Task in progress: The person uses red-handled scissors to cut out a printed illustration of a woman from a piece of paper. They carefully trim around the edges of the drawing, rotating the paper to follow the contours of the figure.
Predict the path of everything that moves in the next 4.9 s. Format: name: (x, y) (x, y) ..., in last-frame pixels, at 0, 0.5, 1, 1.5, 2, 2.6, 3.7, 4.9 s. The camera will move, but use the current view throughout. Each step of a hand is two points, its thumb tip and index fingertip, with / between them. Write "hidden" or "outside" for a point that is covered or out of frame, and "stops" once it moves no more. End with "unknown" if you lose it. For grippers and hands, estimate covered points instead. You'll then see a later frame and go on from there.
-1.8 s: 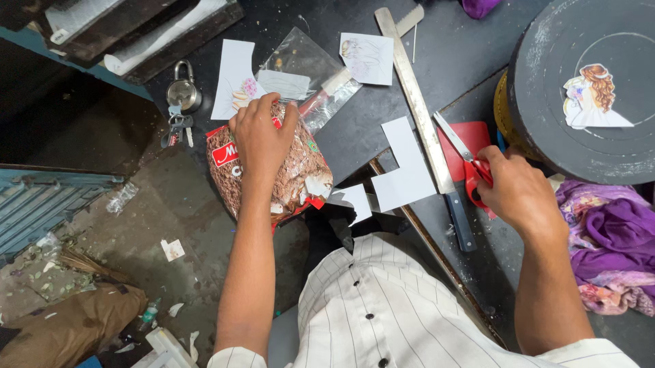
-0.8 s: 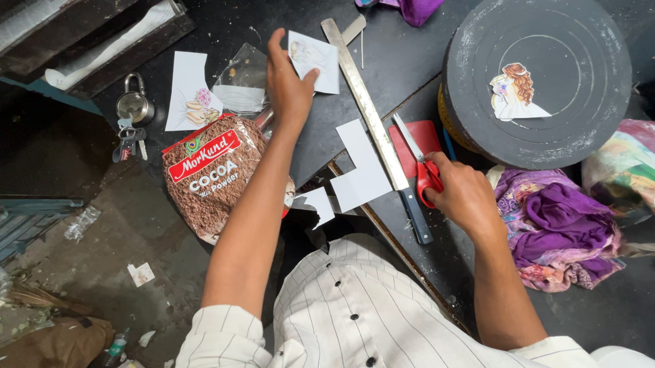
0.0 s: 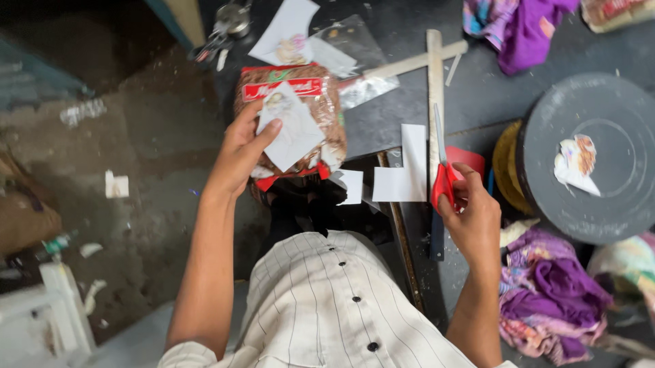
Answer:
red-handled scissors: (443, 169) (344, 187) (331, 212) (327, 210) (333, 201) (333, 198) (338, 201) (316, 212)
small paper with faded drawing of a woman: (290, 126) (265, 178) (252, 182) (255, 181) (249, 180) (250, 166) (263, 156) (284, 153)
left hand: (279, 124)/(280, 102) (260, 183)/(263, 142) (253, 210)/(237, 149) (252, 211)/(234, 155) (244, 206)/(230, 153) (249, 191)/(226, 145) (263, 182)/(237, 142) (285, 180)/(246, 134)
right hand: (441, 194)/(456, 164) (357, 212)/(353, 184) (321, 250)/(327, 202) (323, 253)/(318, 209) (320, 229)/(322, 202) (322, 224)/(324, 196) (327, 229)/(325, 200) (319, 242)/(305, 219)

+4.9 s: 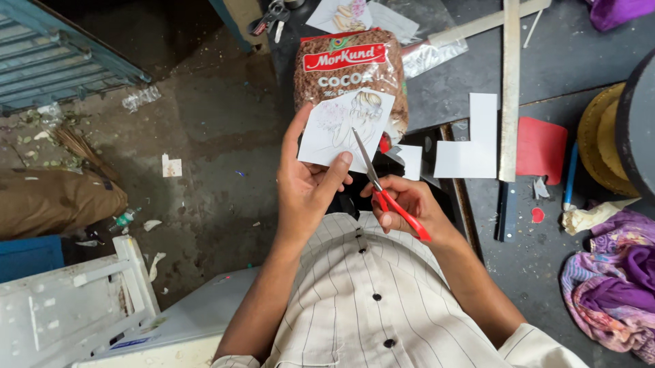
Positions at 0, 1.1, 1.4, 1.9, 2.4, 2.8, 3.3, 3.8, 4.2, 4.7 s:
red-handled scissors: (379, 190) (372, 195) (369, 195) (367, 199) (369, 201) (377, 197) (381, 189) (380, 187) (379, 189) (380, 193)
small paper with faded drawing of a woman: (346, 129) (347, 139) (349, 138) (346, 143) (348, 152) (350, 154) (347, 159) stops
left hand: (347, 157)/(308, 109) (345, 167)/(316, 116) (344, 167)/(315, 117) (337, 170)/(309, 118) (330, 167)/(315, 129) (336, 173)/(313, 140) (349, 180)/(321, 141) stops
right hand: (380, 222)/(367, 196) (378, 221)/(359, 200) (369, 225)/(357, 201) (364, 233)/(355, 201) (374, 229)/(355, 208) (385, 223)/(357, 204) (398, 213)/(357, 207) (397, 213)/(359, 205) (390, 215)/(362, 200) (394, 220)/(364, 199)

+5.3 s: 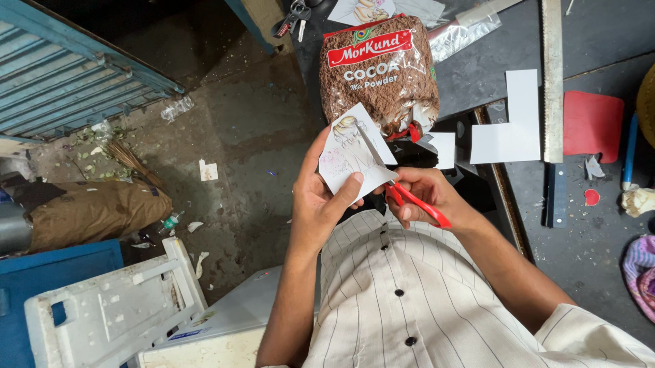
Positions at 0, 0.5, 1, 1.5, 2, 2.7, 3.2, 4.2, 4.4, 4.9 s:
red-handled scissors: (394, 185) (399, 169) (397, 167) (392, 168) (399, 170) (414, 195) (409, 197) (455, 109) (476, 80) (474, 62)
small paper with faded drawing of a woman: (354, 153) (363, 146) (360, 145) (357, 145) (372, 127) (304, 121) (210, 120) (256, 121) stops
paper with colour drawing of a blonde woman and pink bouquet: (363, 10) (363, 10) (363, 10) (363, 10) (363, 10) (363, 10) (363, 10) (363, 10) (363, 10) outside
left hand: (359, 175)/(330, 126) (371, 170)/(335, 126) (374, 169)/(338, 131) (370, 169)/(335, 130) (356, 158)/(322, 108) (259, 173)/(238, 147) (216, 190)/(151, 206) (329, 4)/outside outside outside
right hand: (402, 215)/(380, 193) (420, 193)/(381, 187) (415, 191)/(370, 174) (401, 196)/(375, 179) (416, 200)/(381, 178) (415, 221)/(402, 195) (407, 227)/(398, 202) (443, 140)/(431, 113) (461, 115)/(450, 91) (455, 96)/(450, 71)

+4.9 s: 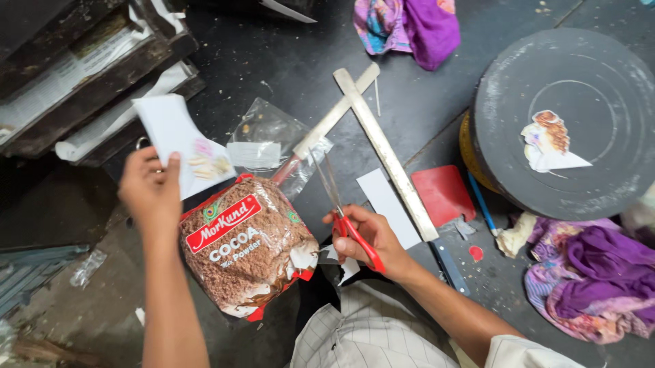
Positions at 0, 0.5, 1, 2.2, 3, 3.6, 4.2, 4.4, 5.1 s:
red-handled scissors: (341, 217) (339, 225) (353, 238) (315, 321) (327, 305) (330, 295) (326, 292) (324, 292) (308, 337)
paper with colour drawing of a blonde woman and pink bouquet: (184, 148) (223, 265) (291, 323) outside (275, 338) (287, 356) (303, 317) (296, 330) outside
left hand: (177, 155)/(161, 148) (240, 267)/(198, 237) (267, 312)/(271, 295) (253, 337)/(240, 319) (272, 318)/(254, 304) (274, 313)/(238, 289) (290, 242)/(288, 229) (284, 248)/(282, 235) (208, 312)/(208, 299)
right hand: (337, 245)/(328, 223) (328, 252)/(324, 227) (335, 273)/(336, 244) (322, 363)/(306, 317) (326, 341)/(318, 303) (331, 331)/(322, 295) (329, 330)/(324, 299) (329, 334)/(323, 301) outside/(307, 340)

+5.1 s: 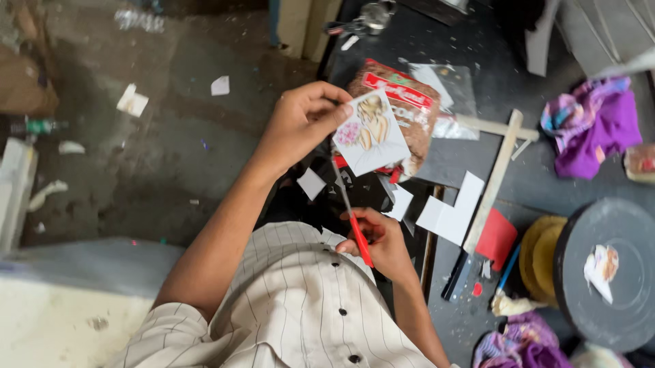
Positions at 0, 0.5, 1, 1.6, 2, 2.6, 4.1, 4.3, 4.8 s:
red-handled scissors: (351, 215) (345, 197) (318, 187) (328, 191) (345, 192) (376, 185) (367, 179) stops
paper with colour drawing of a blonde woman and pink bouquet: (369, 132) (281, 122) (289, 119) (290, 122) (323, 119) (371, 105) (353, 107) stops
left hand: (350, 109)/(350, 104) (243, 114)/(248, 111) (252, 119)/(253, 106) (297, 138)/(276, 112) (331, 139)/(310, 111) (379, 134)/(366, 100) (360, 133)/(342, 104) stops
right hand: (336, 248)/(343, 217) (337, 232)/(330, 195) (301, 209)/(311, 186) (311, 221)/(313, 190) (338, 225)/(326, 190) (371, 219)/(351, 179) (368, 216)/(339, 178) (370, 218)/(339, 178) (366, 223)/(340, 180)

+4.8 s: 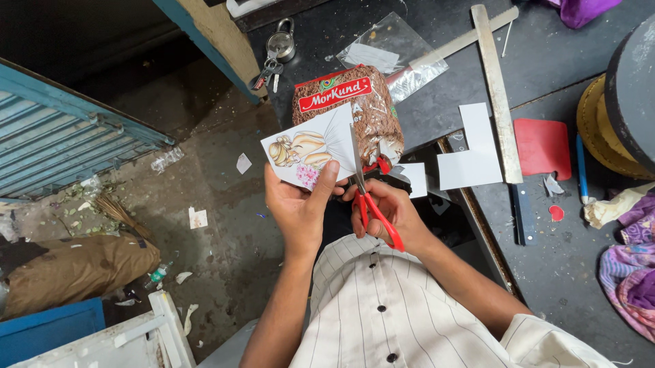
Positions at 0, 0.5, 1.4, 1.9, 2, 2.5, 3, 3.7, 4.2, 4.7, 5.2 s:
red-handled scissors: (363, 191) (361, 191) (362, 189) (358, 188) (357, 187) (358, 187) (358, 186) (361, 183) (366, 181) stops
paper with colour drawing of a blonde woman and pink bouquet: (311, 147) (312, 151) (319, 155) (315, 157) (314, 157) (317, 162) (315, 161) (319, 164) (323, 167) (329, 170) (327, 172)
left hand: (331, 165)/(304, 150) (330, 168)/(304, 153) (333, 173)/(310, 159) (330, 174)/(307, 160) (329, 175)/(308, 161) (331, 178)/(310, 165) (331, 178)/(310, 163) (334, 178)/(314, 165) (339, 182)/(320, 164) (343, 186)/(325, 166) (341, 187)/(322, 168)
right hand: (377, 231)/(350, 200) (369, 231)/(346, 199) (368, 227)/(345, 197) (359, 224)/(343, 201) (358, 224)/(344, 200) (365, 222)/(346, 201) (358, 220)/(347, 199) (356, 214)/(359, 185) (363, 211)/(368, 170) (377, 209)/(369, 162) (369, 212)/(365, 167)

